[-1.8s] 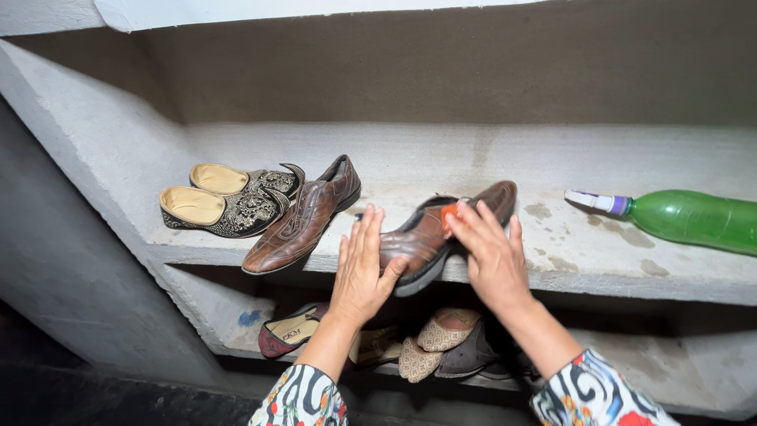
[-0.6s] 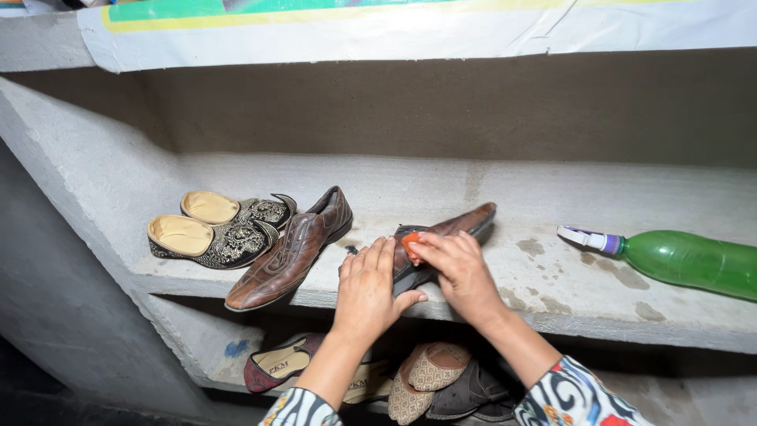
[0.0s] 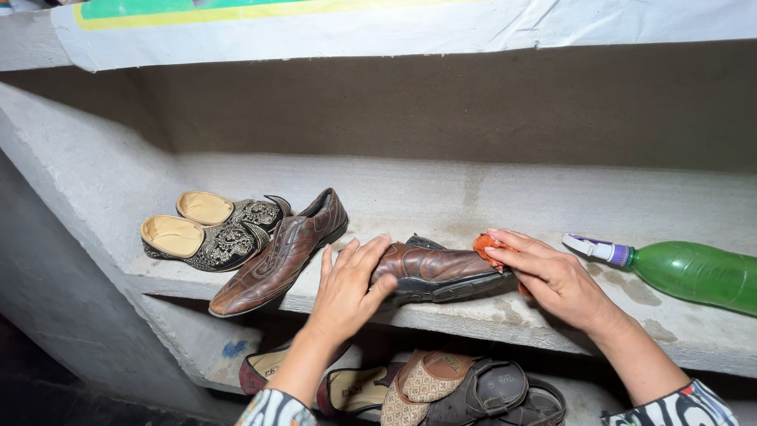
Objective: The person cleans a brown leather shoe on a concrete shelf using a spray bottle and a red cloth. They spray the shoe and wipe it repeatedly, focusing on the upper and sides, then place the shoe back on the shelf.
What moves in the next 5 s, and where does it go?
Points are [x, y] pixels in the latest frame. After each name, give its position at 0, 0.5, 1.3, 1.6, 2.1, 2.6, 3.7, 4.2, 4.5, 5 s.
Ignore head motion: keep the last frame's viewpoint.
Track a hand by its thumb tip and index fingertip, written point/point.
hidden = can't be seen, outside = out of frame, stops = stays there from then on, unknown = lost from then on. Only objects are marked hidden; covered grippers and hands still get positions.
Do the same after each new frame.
brown leather shoe: [440, 270] [424, 272] [431, 272] [436, 272] [439, 271] [436, 272] [431, 277] [443, 279] stops
red cloth: [488, 248] [470, 252] [423, 258] [399, 260] [417, 269] [455, 267] [460, 262] [398, 265] [423, 274] [470, 275]
left hand: [403, 290]/[388, 241] [415, 300]/[382, 237] [417, 319]/[380, 238] stops
right hand: [523, 272]/[488, 250] [488, 296]/[466, 253] [433, 304]/[416, 261] [411, 298]/[393, 264] [456, 295]/[413, 280] [504, 288]/[448, 277] [472, 296]/[454, 261] [405, 310]/[391, 270] [435, 311]/[420, 292] [484, 304]/[464, 290]

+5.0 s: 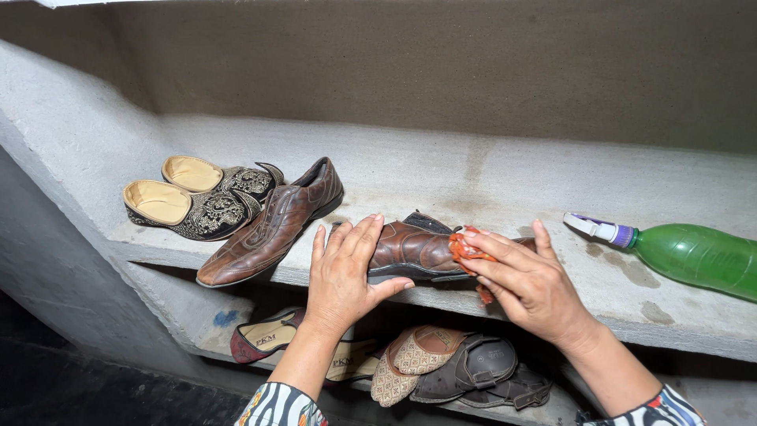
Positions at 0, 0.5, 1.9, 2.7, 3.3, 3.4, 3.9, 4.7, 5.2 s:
brown leather shoe: [435, 251] [437, 250] [433, 256] [427, 246] [422, 244] [421, 245] [434, 271] [430, 253] [431, 256]
red cloth: [470, 248] [538, 247] [502, 247] [431, 233] [342, 230] [323, 225] [364, 261] [360, 227] [391, 237]
left hand: [411, 288]/[377, 217] [412, 283]/[375, 214] [441, 258]/[422, 203] [421, 260]/[432, 223] [320, 234]/[319, 210] [303, 234]/[300, 206] [359, 238]/[361, 220] [383, 241]/[377, 223] [422, 266]/[415, 230]
right hand: [483, 278]/[463, 264] [551, 273]/[535, 256] [440, 297]/[430, 187] [414, 273]/[430, 182] [424, 268]/[430, 214] [422, 268]/[436, 218] [403, 291]/[409, 234] [408, 311]/[405, 214] [413, 301]/[410, 219]

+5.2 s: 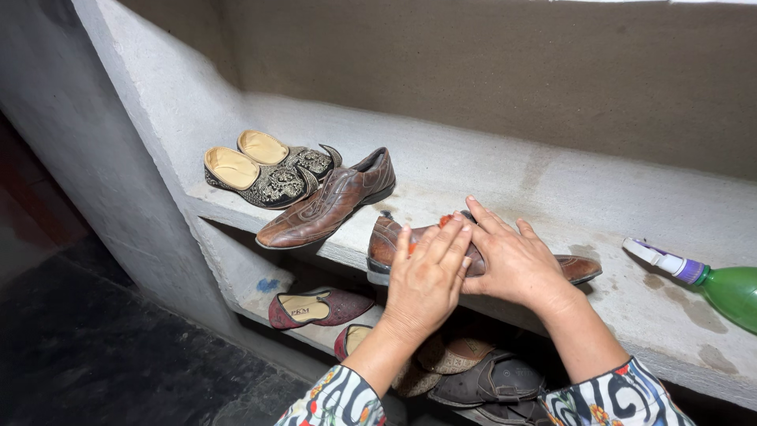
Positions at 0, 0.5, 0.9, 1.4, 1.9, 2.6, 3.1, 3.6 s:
red cloth: [441, 228] [428, 230] [408, 223] [390, 216] [411, 227] [392, 218] [387, 216] [404, 233]
left hand: [467, 261]/[466, 225] [430, 252]/[432, 222] [406, 236]/[405, 213] [385, 225]/[383, 208] [412, 246]/[410, 216] [383, 232]/[384, 212] [378, 227]/[381, 207] [407, 259]/[403, 227]
right hand: [451, 296]/[460, 219] [447, 301]/[458, 214] [449, 300]/[458, 214] [444, 291]/[462, 218] [440, 286]/[442, 205] [431, 299]/[424, 215] stops

